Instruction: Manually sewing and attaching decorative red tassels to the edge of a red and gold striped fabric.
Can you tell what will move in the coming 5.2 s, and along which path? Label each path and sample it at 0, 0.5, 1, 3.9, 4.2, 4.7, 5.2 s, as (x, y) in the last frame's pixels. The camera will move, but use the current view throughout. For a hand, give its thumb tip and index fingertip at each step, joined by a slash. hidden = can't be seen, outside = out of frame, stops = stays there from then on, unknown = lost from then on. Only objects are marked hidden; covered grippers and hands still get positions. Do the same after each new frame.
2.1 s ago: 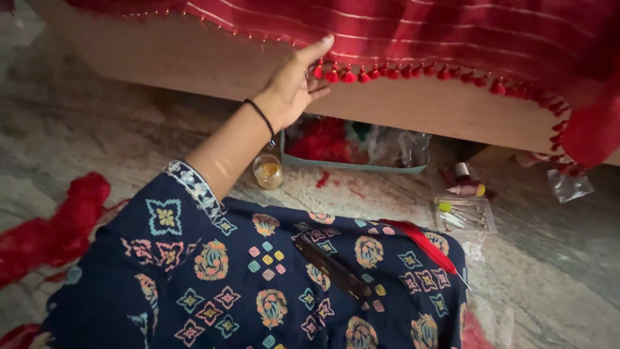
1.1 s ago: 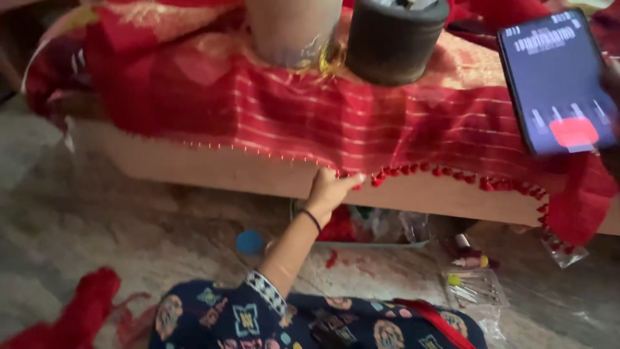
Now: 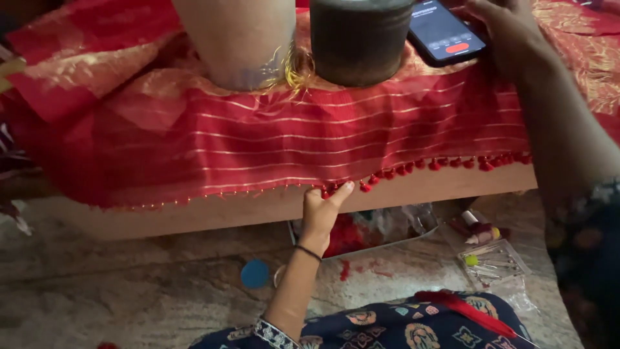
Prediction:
red and gold striped fabric: (310, 131) (329, 136) (322, 148) (320, 159) (307, 170) (292, 162) (294, 139)
left hand: (350, 184)/(350, 180) (349, 183)/(347, 179) (356, 189)/(353, 184) (347, 170)/(353, 171) (351, 178)/(354, 175) (346, 179)/(347, 175) (327, 174)/(326, 170)
right hand: (465, 8)/outside outside outside unknown

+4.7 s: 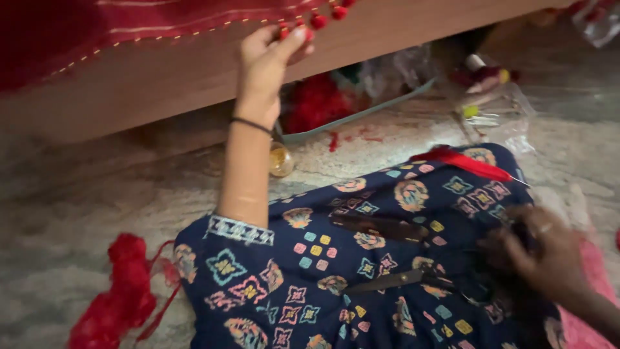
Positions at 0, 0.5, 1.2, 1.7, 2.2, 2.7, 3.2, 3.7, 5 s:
red and gold striped fabric: (213, 12) outside outside outside outside outside stops
red thread bundle with needle: (470, 164) (470, 164) (394, 153) (364, 152) (349, 148) (306, 100) (298, 107) (293, 108) (292, 111)
left hand: (301, 30)/(303, 26) (271, 26)/(271, 22) (279, 43)/(278, 42) (280, 48)/(280, 47) (265, 39)/(270, 40) (250, 65)/(251, 63) stops
right hand: (500, 236)/(502, 220) (530, 198)/(533, 180) (416, 152)/(419, 146) (381, 139)/(379, 135) (356, 123)/(351, 120) (279, 68)/(280, 64) (278, 63)/(278, 68) (267, 59)/(270, 61) (268, 60)/(274, 63)

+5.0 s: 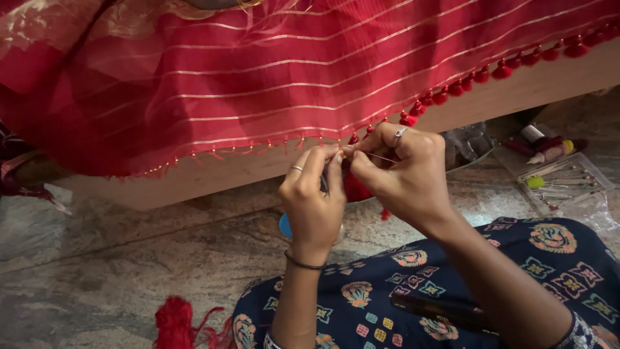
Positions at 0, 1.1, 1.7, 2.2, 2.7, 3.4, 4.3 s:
red and gold striped fabric: (305, 70) (308, 65) (285, 72) (285, 72) (285, 72) (285, 72) (288, 80)
red thread bundle with needle: (384, 199) (364, 199) (341, 213) (353, 227) (367, 202) (354, 182) (345, 197)
left hand: (337, 154)/(334, 151) (356, 167)/(360, 146) (333, 173)/(326, 153) (344, 192)/(337, 182) (340, 132)/(314, 132) (329, 140)/(321, 136) (332, 163)/(329, 165)
right hand: (356, 148)/(359, 150) (364, 161)/(364, 149) (345, 140)/(346, 128) (366, 182)/(363, 178) (374, 167)/(374, 166) (352, 157)/(351, 148) (346, 157)/(344, 156)

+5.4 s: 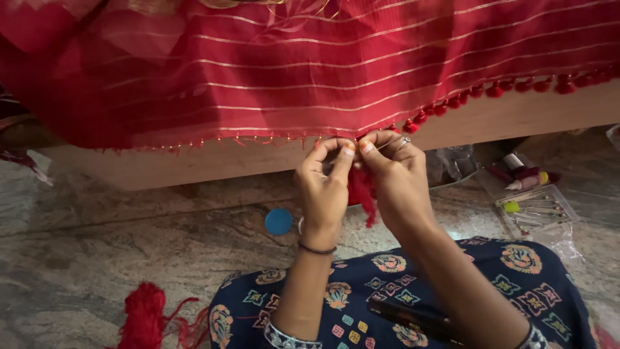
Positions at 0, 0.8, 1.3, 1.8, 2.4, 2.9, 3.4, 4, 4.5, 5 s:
red and gold striped fabric: (320, 70) (318, 66) (319, 68) (318, 67) (317, 67) (315, 64) (318, 57) (309, 52) (326, 58) (322, 79)
red thread bundle with needle: (365, 190) (361, 181) (356, 180) (358, 181) (358, 183) (345, 165) (344, 174) (332, 165) (340, 167) (337, 143)
left hand: (348, 146)/(351, 146) (344, 149)/(343, 148) (346, 152)/(344, 149) (347, 151)/(344, 148) (345, 151)/(344, 148) (353, 147)/(348, 134) (335, 121)/(347, 117) (326, 124)/(342, 125) (330, 121)/(343, 124) (333, 150)/(347, 155)
right hand: (365, 143)/(362, 145) (361, 154)/(363, 148) (361, 152)/(361, 149) (359, 151)/(361, 149) (359, 150)/(361, 147) (361, 141)/(362, 134) (347, 103)/(344, 95) (337, 87)/(337, 87) (341, 106)/(340, 105) (349, 56)/(348, 58)

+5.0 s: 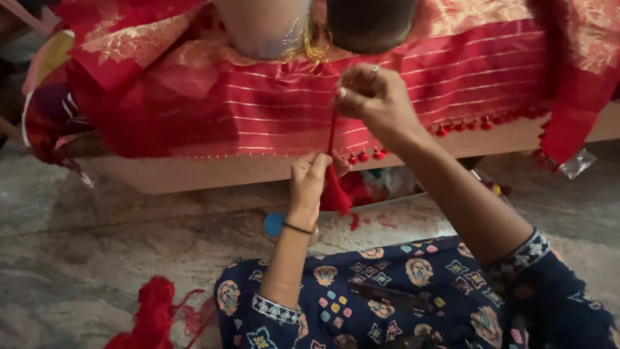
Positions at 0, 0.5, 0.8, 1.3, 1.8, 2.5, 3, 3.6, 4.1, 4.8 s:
red and gold striped fabric: (320, 102) (318, 104) (318, 105) (320, 107) (318, 107) (331, 112) (334, 107) (329, 107) (324, 106) (322, 109)
red thread bundle with needle: (331, 150) (341, 111) (341, 111) (346, 107) (339, 166) (353, 191) (357, 181) (349, 180) (345, 189) (347, 193)
left hand: (328, 156)/(338, 161) (335, 162)/(347, 165) (336, 163)/(349, 167) (334, 165)/(346, 169) (332, 164)/(329, 148) (348, 183)/(336, 171) (341, 173)/(346, 172) (350, 188)/(348, 181) stops
right hand: (341, 88)/(340, 89) (355, 19)/(355, 20) (355, 18)/(353, 21) (366, 15)/(361, 20) (451, 110)/(458, 114) (370, 176)/(362, 179) (356, 185)/(346, 186) (365, 171)/(362, 164) (357, 176)/(355, 178) (352, 172)/(351, 175)

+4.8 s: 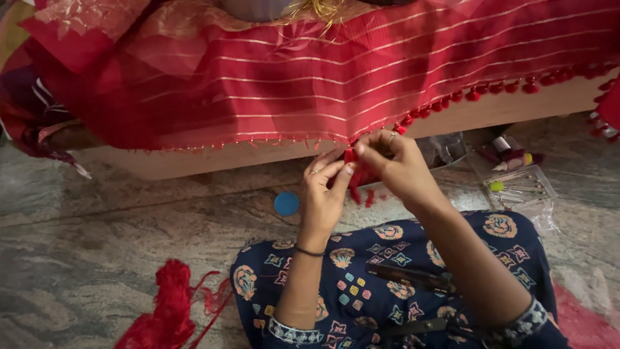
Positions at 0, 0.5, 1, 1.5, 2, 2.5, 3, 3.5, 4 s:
red and gold striped fabric: (322, 78) (335, 79) (329, 84) (326, 78) (330, 81) (332, 81) (332, 73) (327, 78) (326, 77)
red thread bundle with needle: (352, 173) (366, 164) (383, 185) (364, 186) (355, 187) (368, 165) (363, 175) (359, 179) (363, 161)
dark brown comb: (409, 278) (409, 278) (409, 278) (409, 278) (409, 278) (409, 278) (407, 277) (412, 238) (421, 170)
left hand: (350, 167)/(350, 160) (344, 154)/(360, 148) (351, 149)/(363, 146) (353, 153)/(362, 154) (351, 166)/(354, 151) (362, 151)/(369, 155) (359, 143)/(369, 144) stops
right hand: (357, 149)/(356, 153) (367, 160)/(355, 168) (396, 171)/(376, 186) (367, 219)/(358, 222) (358, 151)/(347, 156) (374, 184)/(371, 171) (414, 297)/(404, 263) (417, 183)/(404, 168) (415, 183)/(413, 178)

